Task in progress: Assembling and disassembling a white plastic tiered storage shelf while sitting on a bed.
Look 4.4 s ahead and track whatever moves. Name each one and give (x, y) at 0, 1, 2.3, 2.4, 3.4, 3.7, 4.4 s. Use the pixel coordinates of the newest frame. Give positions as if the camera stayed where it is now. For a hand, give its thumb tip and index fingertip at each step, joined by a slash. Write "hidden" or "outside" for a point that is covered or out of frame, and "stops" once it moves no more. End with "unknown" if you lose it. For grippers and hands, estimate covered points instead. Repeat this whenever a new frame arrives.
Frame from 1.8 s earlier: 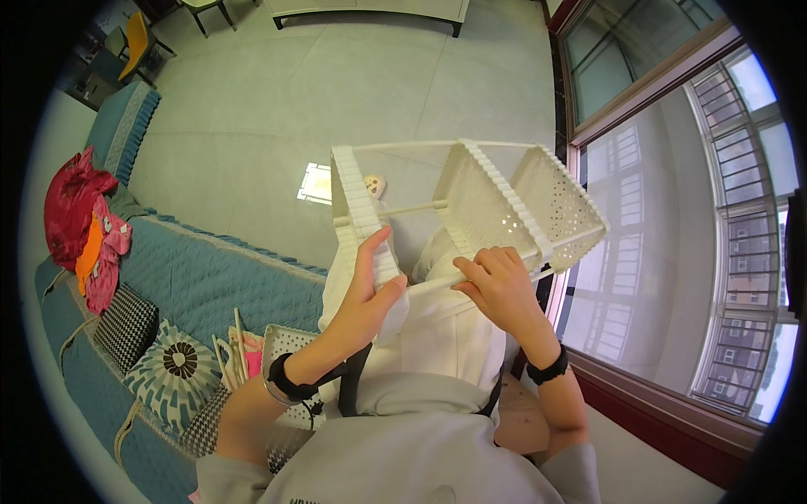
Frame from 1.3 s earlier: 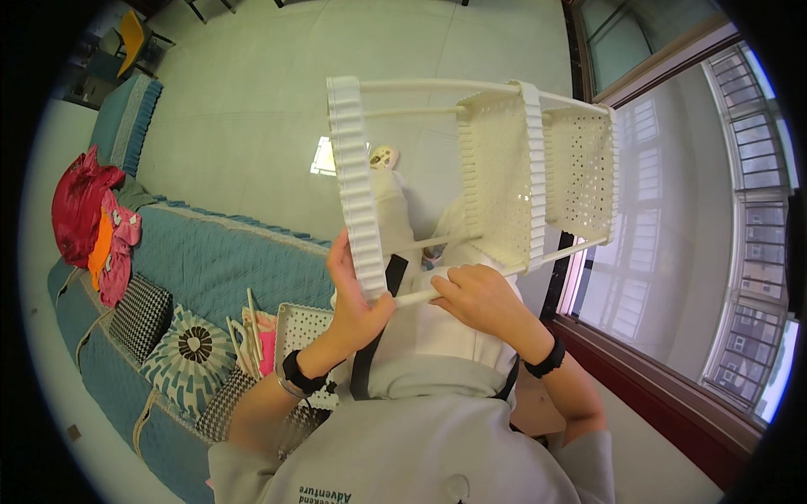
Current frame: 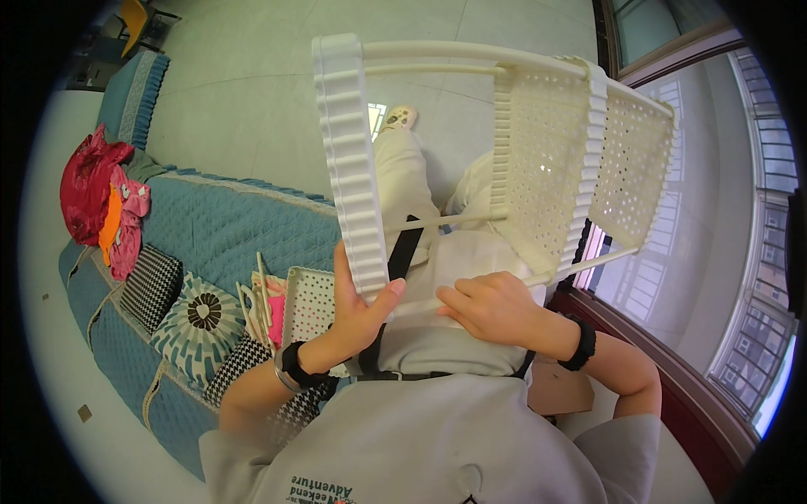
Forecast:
white plastic tiered shelf: (498, 170) (513, 166) (512, 185) (508, 190) (500, 174) (509, 170) (505, 162)
left hand: (398, 282)/(364, 237) (423, 295)/(406, 246) (410, 293)/(390, 226) (403, 297)/(383, 240) (395, 288)/(395, 247) (399, 276)/(397, 243) (352, 222)/(354, 187)
right hand: (442, 314)/(461, 304) (529, 138)/(541, 103) (466, 307)/(477, 291) (464, 310)/(478, 295) (476, 274)/(482, 242) (501, 236)/(510, 209) (463, 282)/(470, 269)

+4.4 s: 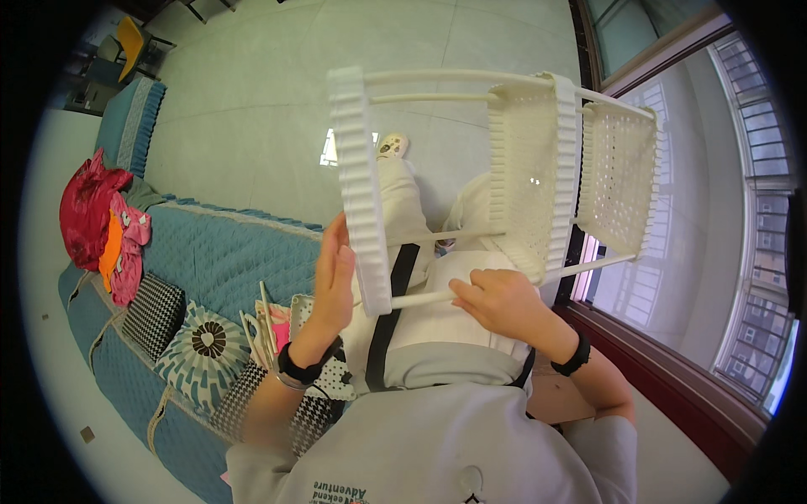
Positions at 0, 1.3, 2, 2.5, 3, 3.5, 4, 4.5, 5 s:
white plastic tiered shelf: (492, 186) (476, 187) (487, 178) (423, 161) (393, 162) (429, 161) (439, 189) (423, 192) (423, 192)
black caster wheel: hidden hidden hidden hidden hidden hidden (342, 375) (347, 352) (352, 352)
left hand: (355, 250)/(355, 218) (353, 283)/(304, 200) (378, 295)/(335, 245) (369, 282)/(361, 280) (407, 241)/(406, 241) (330, 250)/(329, 238) (311, 324)/(306, 318) (362, 363)/(346, 344) (366, 353)/(359, 345)
right hand: (460, 301)/(466, 288) (494, 221)/(522, 206) (507, 223)/(526, 226) (529, 169)/(533, 181) (510, 175)/(511, 166) (510, 179)/(511, 173) (516, 187)/(524, 172) (561, 211)/(563, 205) (557, 225)/(556, 217)

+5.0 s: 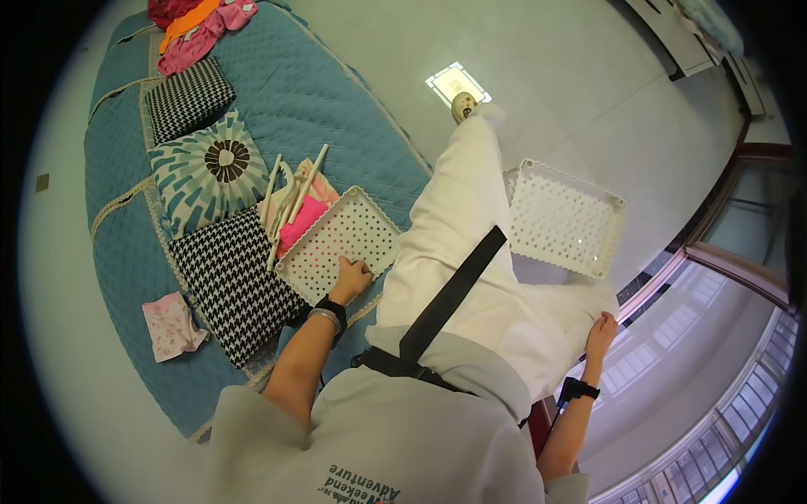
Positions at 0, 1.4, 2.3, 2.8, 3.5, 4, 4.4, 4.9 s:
black caster wheel: (367, 273) (610, 258) (598, 317) (603, 280) (560, 234) (355, 263) (344, 292) (344, 292)
black caster wheel: hidden hidden (373, 252) (575, 224) (538, 232) (355, 258) (370, 270) (370, 270)
left hand: (371, 278)/(371, 267) (473, 191)/(496, 169) (377, 254)/(373, 249) (559, 228)/(566, 207) (541, 244)/(546, 181) (362, 264)/(350, 251) (298, 229)/(288, 222) (296, 209)/(279, 207)
right hand: (603, 318)/(606, 311) (598, 256)/(594, 245) (597, 300)/(596, 289) (614, 238)/(606, 220) (557, 245)/(570, 204) (628, 303)/(630, 291) (615, 300)/(614, 291) (607, 298)/(604, 288)

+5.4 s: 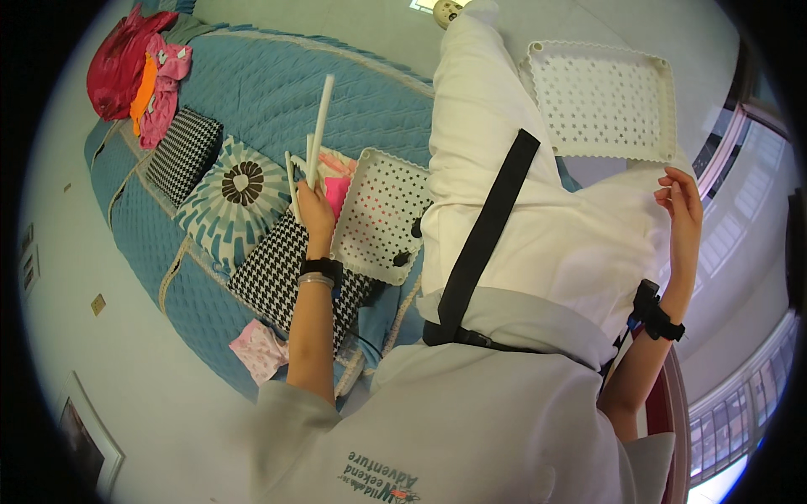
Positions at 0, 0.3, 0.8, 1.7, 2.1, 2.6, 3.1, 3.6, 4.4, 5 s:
white plastic tiered shelf: (600, 102) (600, 102) (600, 102) (623, 84) (624, 62) (616, 61) (597, 93) stops
white plastic rod: (320, 126) (483, 66) (731, 177) (669, 178) (702, 207) (685, 191) (683, 217) (674, 218) (664, 210) (680, 209)
white plastic rod: (310, 159) (471, 80) (585, 85) (576, 57) (612, 75) (623, 98) (610, 138) (613, 122) (610, 122) (560, 30)
left hand: (319, 183)/(315, 182) (429, 120)/(423, 105) (548, 113)/(541, 97) (560, 72)/(557, 51) (607, 74)/(588, 68) (585, 104)/(588, 101) (569, 124)/(569, 122) (596, 121)/(575, 109) (589, 122)/(573, 113) (525, 54)/(523, 53)
right hand: (674, 182)/(665, 168) (615, 157)/(605, 121) (723, 155)/(703, 136) (668, 164)/(667, 162) (696, 185)/(691, 179) (677, 174)/(674, 169) (673, 193)/(669, 187) (663, 203)/(660, 203) (651, 193)/(651, 190) (670, 196)/(668, 200)

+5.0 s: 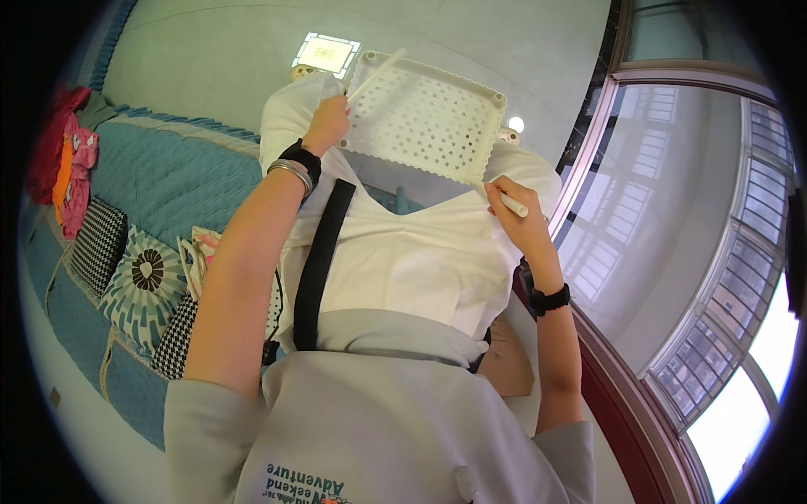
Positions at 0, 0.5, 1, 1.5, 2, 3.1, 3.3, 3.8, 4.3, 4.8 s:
white plastic tiered shelf: (421, 118) (434, 105) stops
white plastic rod: (507, 199) (514, 182) (506, 172) (508, 171) (506, 171) hidden hidden hidden hidden hidden
white plastic rod: (376, 76) (410, 72) (465, 116) (443, 127) (445, 127) (649, 137) (588, 92) (554, 87) (544, 82) (539, 81)
left hand: (346, 109)/(345, 109) (375, 98)/(372, 95) (427, 133)/(431, 125) (401, 138)/(416, 116) (402, 139)/(419, 115) (537, 174)/(539, 149) (560, 192)/(554, 179) (550, 194)/(536, 198) (548, 195)/(534, 201) (541, 210)/(527, 196)
right hand: (490, 191)/(493, 196) (501, 176)/(507, 176) (522, 184)/(522, 187) (528, 185)/(527, 187) (524, 183)/(525, 186) (688, 135)/(670, 151) (603, 71)/(599, 95) (557, 68)/(555, 91) (537, 62)/(543, 84) (529, 62)/(531, 80)

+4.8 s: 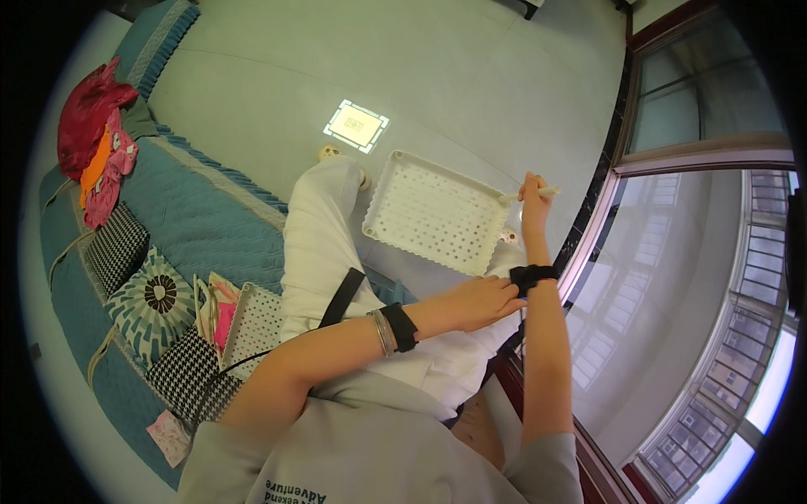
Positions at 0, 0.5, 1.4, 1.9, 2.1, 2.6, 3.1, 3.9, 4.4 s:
white plastic tiered shelf: (436, 214) (419, 220) (411, 219) (410, 206) (412, 206) (414, 207) (409, 208) stops
pair of white plastic rods: (197, 302) (197, 302) (198, 297) (198, 300) (197, 293) (203, 298) (195, 296) (216, 286) (212, 304)
left hand: (513, 315)/(505, 302) (228, 249)/(220, 239) (217, 320)/(207, 319) (220, 292)/(212, 296) (211, 291)/(206, 298) (210, 321)/(206, 326) (211, 327)/(209, 324) (217, 325)/(211, 319) (222, 335)/(217, 337)
right hand: (525, 176)/(525, 193) (551, 290)/(548, 274) (524, 278)/(519, 273) (526, 284)/(522, 282) (530, 283)/(528, 280) (542, 282)/(540, 278) (542, 281)/(540, 276) (541, 283)/(539, 277) (538, 284)/(533, 283)

